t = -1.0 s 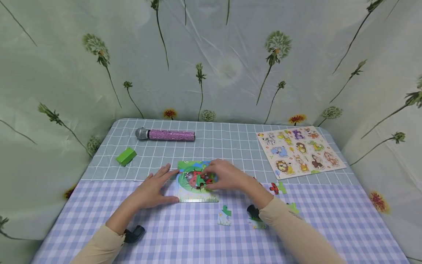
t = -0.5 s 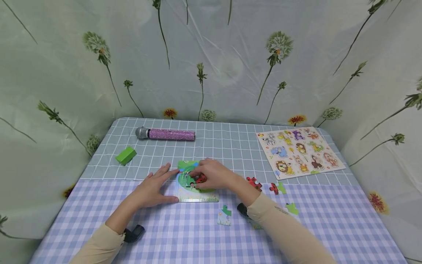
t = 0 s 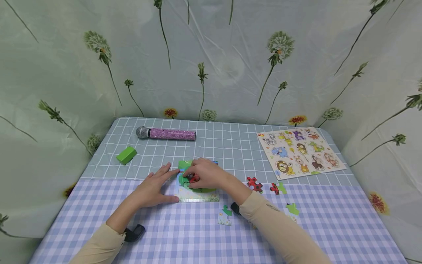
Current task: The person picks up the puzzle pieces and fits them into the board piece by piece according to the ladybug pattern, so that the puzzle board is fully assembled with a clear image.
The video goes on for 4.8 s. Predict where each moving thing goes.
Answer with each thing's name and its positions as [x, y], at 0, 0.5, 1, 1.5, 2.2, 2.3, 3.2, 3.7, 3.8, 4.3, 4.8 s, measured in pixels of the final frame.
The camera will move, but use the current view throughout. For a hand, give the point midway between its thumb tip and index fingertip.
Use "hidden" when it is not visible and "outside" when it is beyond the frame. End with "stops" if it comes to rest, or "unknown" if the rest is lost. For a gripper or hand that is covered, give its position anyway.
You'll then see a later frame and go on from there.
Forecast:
right hand: [183, 183] [183, 183] [182, 183] [182, 183] [188, 181] [192, 180] [230, 176] [245, 181] [247, 182] [254, 185] [252, 186]

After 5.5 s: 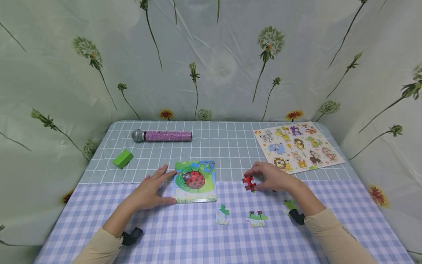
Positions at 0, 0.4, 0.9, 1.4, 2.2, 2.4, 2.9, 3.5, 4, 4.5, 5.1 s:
red spotted puzzle piece: [249, 183] [249, 183] [247, 184] [229, 176] [198, 178] [196, 178] stops
right hand: [248, 184] [247, 184] [246, 184] [228, 177] [197, 179] [194, 180] [193, 181] [192, 182] [191, 181] [190, 181] [213, 177]

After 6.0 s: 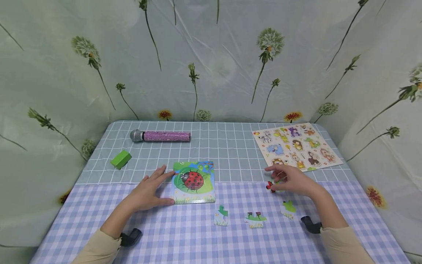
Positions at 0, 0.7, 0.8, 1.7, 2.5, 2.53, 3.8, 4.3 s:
red and light green puzzle piece: [273, 186] [275, 187] [274, 187] [264, 190] [263, 190] [263, 190] [213, 176] [207, 180]
right hand: [266, 181] [275, 188] [274, 188] [264, 190] [262, 193] [261, 192] [212, 179] [204, 182]

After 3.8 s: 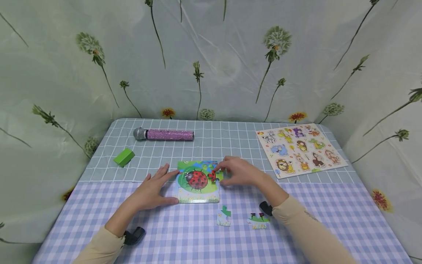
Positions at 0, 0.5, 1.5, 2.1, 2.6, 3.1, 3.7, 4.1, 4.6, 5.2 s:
right hand: [215, 179] [208, 181] [207, 183] [207, 183] [207, 184] [207, 184] [219, 200] [221, 212] [223, 219] [223, 221]

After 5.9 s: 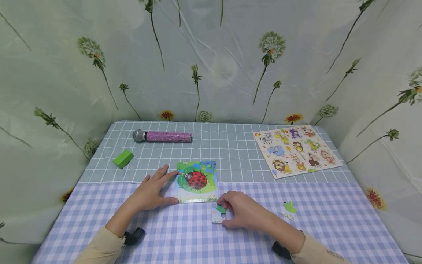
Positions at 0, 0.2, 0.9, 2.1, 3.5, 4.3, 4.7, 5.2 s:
green and white corner puzzle piece: [219, 213] [213, 211] [193, 195] [184, 194] stops
right hand: [219, 216] [214, 212] [194, 198] [183, 194] [202, 187] [241, 212] [251, 220] [251, 225]

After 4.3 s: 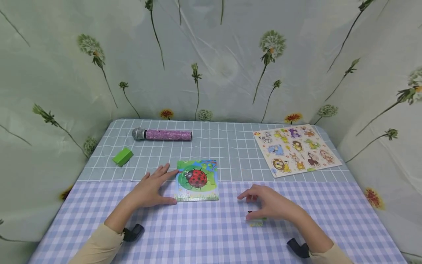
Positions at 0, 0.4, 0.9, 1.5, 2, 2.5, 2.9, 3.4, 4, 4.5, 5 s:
puzzle piece with ladybug legs and grass: [256, 221] [256, 221] [257, 218] [253, 217] [241, 202] [229, 191] [220, 188] [209, 186] [198, 191] stops
right hand: [240, 211] [250, 219] [250, 224] [249, 221] [238, 205] [226, 195] [217, 191] [207, 189] [194, 193] stops

